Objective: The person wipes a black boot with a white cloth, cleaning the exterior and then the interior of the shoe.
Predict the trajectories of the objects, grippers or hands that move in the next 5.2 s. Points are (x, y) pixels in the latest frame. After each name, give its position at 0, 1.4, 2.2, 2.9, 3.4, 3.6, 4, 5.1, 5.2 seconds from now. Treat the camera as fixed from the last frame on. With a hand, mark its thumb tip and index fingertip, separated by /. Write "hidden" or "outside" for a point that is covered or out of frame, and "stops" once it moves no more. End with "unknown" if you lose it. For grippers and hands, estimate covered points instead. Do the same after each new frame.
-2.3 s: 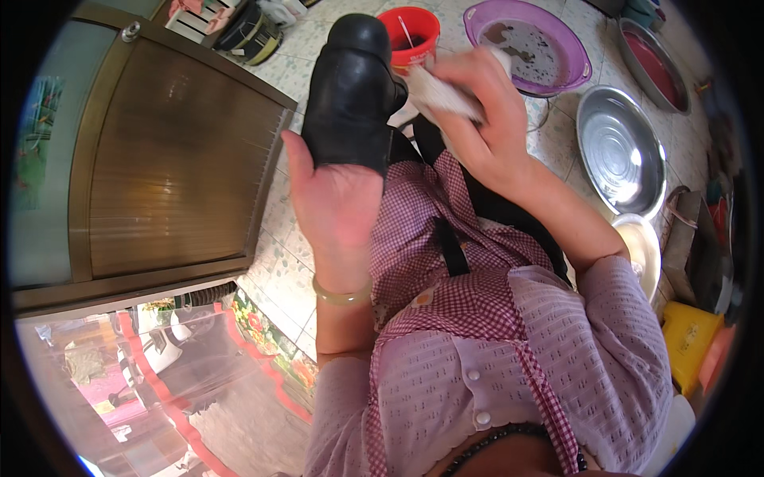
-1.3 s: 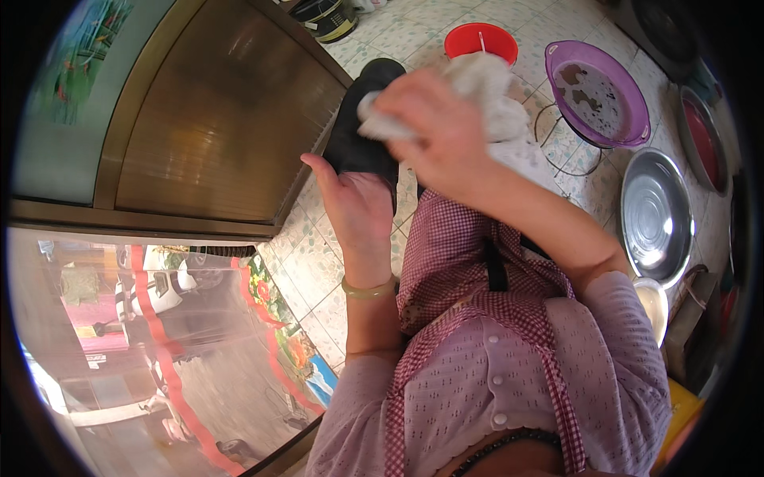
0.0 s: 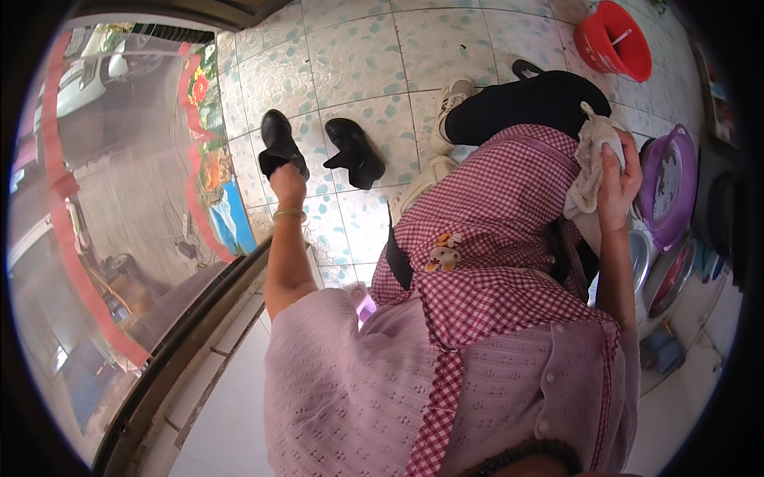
black leather ankle boot: (281, 143) (305, 184) stops
black leather ankle boot: (355, 153) (354, 150) (412, 32) (501, 106) (515, 90) (495, 110) (491, 86) (590, 146) (613, 153)
white wiping cloth: (592, 161) (600, 155) (560, 225) stops
left hand: (297, 168)/(295, 173) (359, 157)/(363, 163) (401, 111)/(412, 91) (512, 153)/(522, 136) (366, 24)/(388, 15) (428, 60)/(475, 92) (453, 58)/(471, 74) (527, 59)/(551, 114) (556, 58)/(566, 113)
right hand: (607, 145)/(607, 129) (613, 144)/(612, 128) (503, 20)/(498, 13) (524, 54)/(482, 47) (583, 39)/(547, 18) (575, 30)/(534, 12) (603, 89)/(612, 23) (657, 159)/(663, 139) (676, 179)/(684, 163)

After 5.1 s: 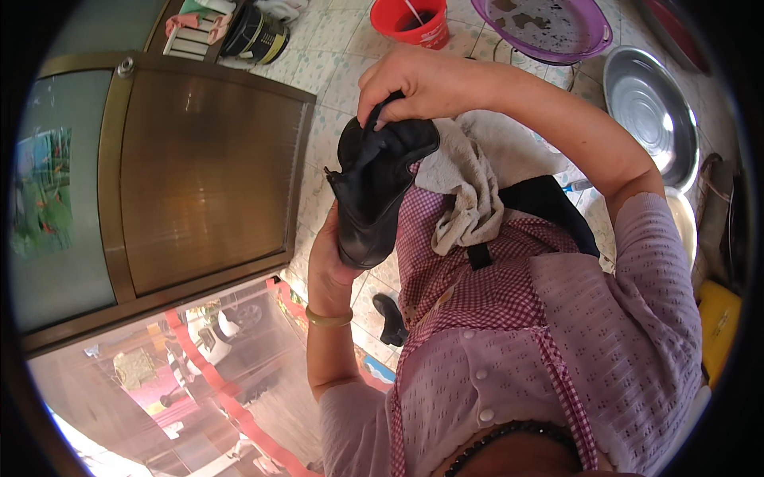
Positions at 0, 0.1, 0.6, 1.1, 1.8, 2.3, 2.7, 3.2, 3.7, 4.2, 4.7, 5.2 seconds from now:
black leather ankle boot: (375, 185) (379, 169) (449, 120) (453, 105) (473, 116) (465, 118) (471, 119) (474, 120) (467, 119) stops
left hand: (329, 192)/(375, 184) (329, 177)/(377, 172) (399, 117)/(439, 126) (404, 97)/(446, 108) (411, 107)/(453, 118) (413, 110)/(449, 118) (410, 114)/(443, 120) (414, 117)/(449, 127) (414, 115)/(448, 121) (409, 118)/(446, 126) (403, 122)/(446, 129) unknown
right hand: (386, 124)/(364, 120) (397, 106)/(375, 99) (477, 35)/(467, 47) outside (516, 48)/(512, 33) outside/(523, 4) (512, 48)/(506, 28) (511, 19)/(502, 35) (503, 46)/(495, 25) (506, 45)/(488, 46) (498, 46)/(479, 48) (491, 27)/(474, 41)

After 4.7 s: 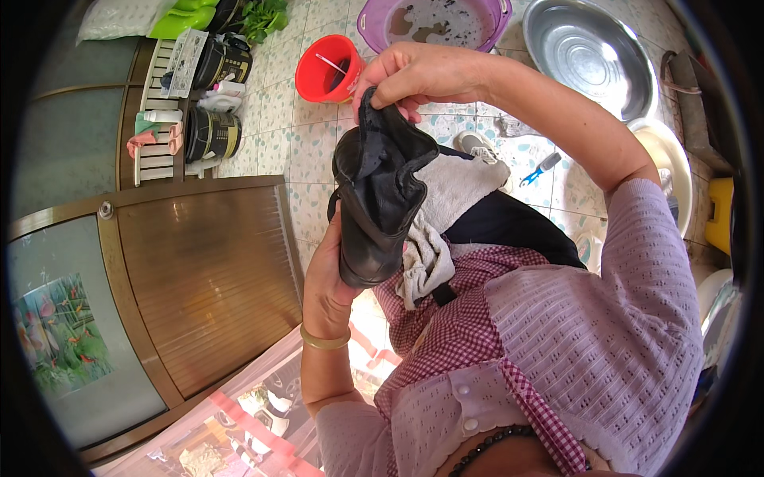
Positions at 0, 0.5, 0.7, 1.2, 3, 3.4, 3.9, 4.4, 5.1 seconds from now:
black leather ankle boot: (380, 191) (375, 198) (375, 197) (387, 199) (398, 189) (390, 184) (392, 184) (398, 183) (402, 186)
right hand: (376, 105)/(360, 117) (358, 94)/(353, 112) (369, 108)/(356, 119) (380, 110)/(375, 114) (398, 105)/(388, 106) (414, 105)/(388, 103) (404, 110)/(393, 114) (398, 109)/(384, 109) (397, 111)/(385, 111)

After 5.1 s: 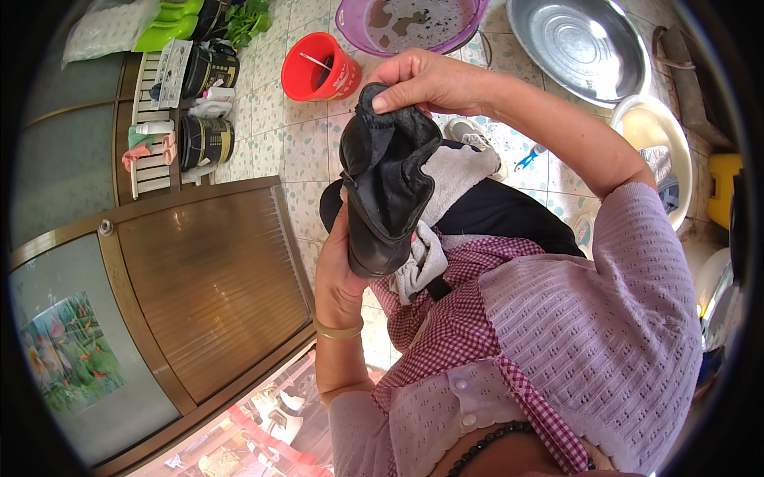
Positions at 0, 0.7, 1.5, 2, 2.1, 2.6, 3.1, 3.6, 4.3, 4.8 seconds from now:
black leather ankle boot: (386, 182) (391, 184) (396, 180) (389, 182) (390, 175) (389, 171) (392, 185) (394, 187) (390, 168) (387, 166)
left hand: (343, 195)/(385, 185) (342, 199)/(380, 186) (347, 190)/(377, 178) (343, 189)/(376, 177) (345, 192)/(378, 180) (344, 189)/(380, 178) (348, 201)/(379, 189) (343, 201)/(383, 191) (340, 188)/(373, 173) (340, 191)/(375, 177)
right hand: (372, 108)/(361, 109) (377, 113)/(365, 114) (379, 66)/(387, 86) (373, 113)/(368, 99) (369, 103)/(371, 97) (390, 37)/(385, 16) (372, 110)/(383, 110) (387, 119)/(379, 120) outside/(417, 26) (374, 83)/(378, 87)

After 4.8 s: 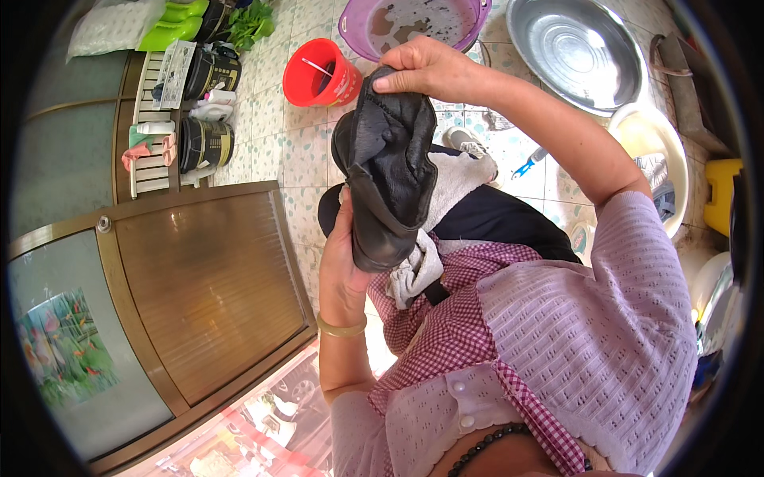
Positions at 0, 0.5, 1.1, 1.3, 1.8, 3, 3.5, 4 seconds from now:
black leather ankle boot: (384, 173) (386, 181) (382, 180) (389, 176) (385, 191) (272, 179) (216, 124) (291, 159)
left hand: (338, 197)/(372, 183) (343, 194)/(372, 181) (338, 198)/(370, 183) (339, 194)/(374, 179) (331, 208)/(367, 193) (289, 221)/(255, 189) (249, 143)/(166, 162) (229, 172)/(264, 137)
right hand: (373, 91)/(377, 95) (384, 65)/(380, 75) (386, 86)/(387, 104) (402, 58)/(389, 90) (368, 99)/(377, 105) (337, 219)/(311, 204) (367, 120)/(350, 93) (364, 144)/(353, 102)

